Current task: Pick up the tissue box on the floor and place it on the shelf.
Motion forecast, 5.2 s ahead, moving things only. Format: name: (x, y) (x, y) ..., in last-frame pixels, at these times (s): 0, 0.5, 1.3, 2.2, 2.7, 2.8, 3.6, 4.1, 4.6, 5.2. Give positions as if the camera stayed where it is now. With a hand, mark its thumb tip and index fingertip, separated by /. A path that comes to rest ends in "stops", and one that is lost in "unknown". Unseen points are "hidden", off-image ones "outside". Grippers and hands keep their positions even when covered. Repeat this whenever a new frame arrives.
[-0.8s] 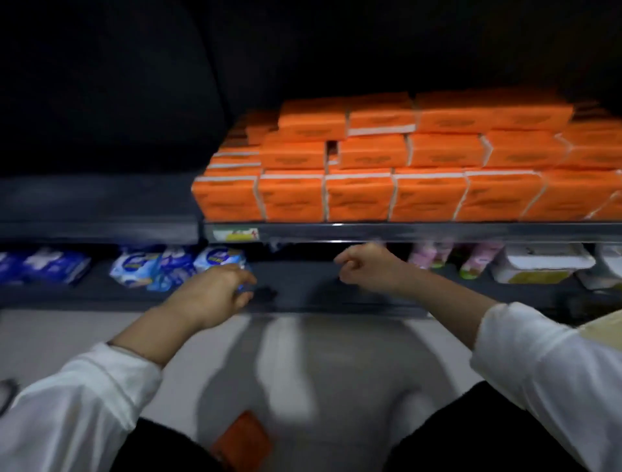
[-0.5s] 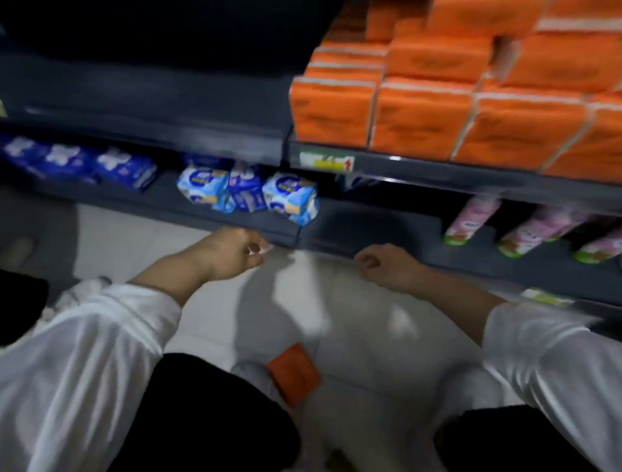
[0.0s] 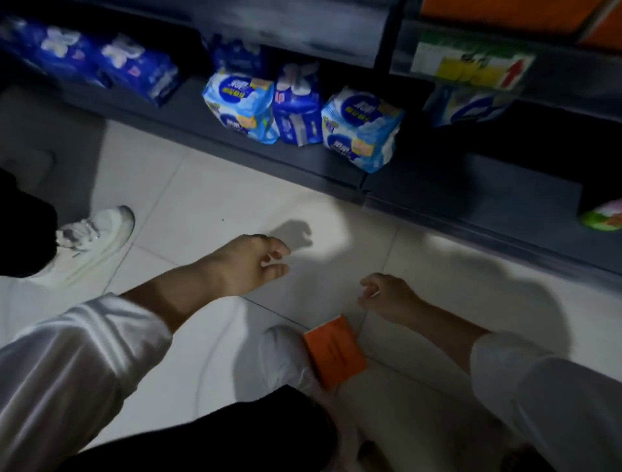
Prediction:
orange cotton tissue pack: (335, 351) (333, 351) (338, 279) hidden hidden hidden hidden hidden hidden hidden
left hand: (288, 269)/(289, 251) (286, 296)/(292, 282) (336, 271)/(329, 227) unknown
right hand: (356, 299)/(361, 282) (328, 347)/(343, 317) (341, 277)/(349, 250) unknown

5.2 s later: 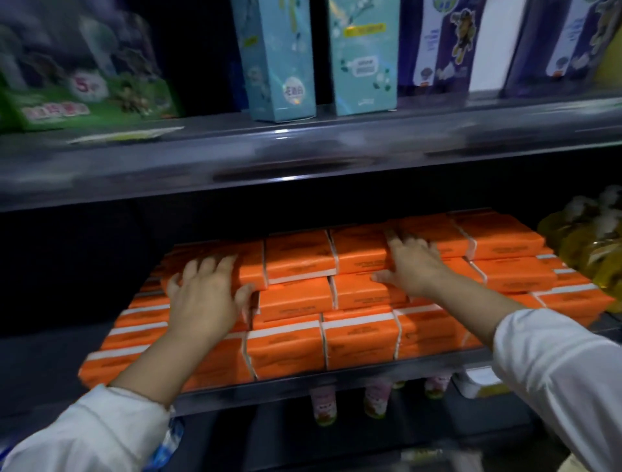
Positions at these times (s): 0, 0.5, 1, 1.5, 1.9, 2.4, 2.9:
left hand: (253, 280)/(232, 248) (240, 280)/(226, 254) (218, 330)/(186, 278) (209, 317)/(192, 278) (194, 326)/(169, 289) (235, 397)/(242, 348) (282, 379)/(286, 326)
right hand: (370, 273)/(385, 223) (376, 261)/(390, 232) (323, 292)/(326, 234) (302, 296)/(299, 246) (314, 293)/(318, 239) (371, 358)/(363, 322) (384, 336)/(368, 324)

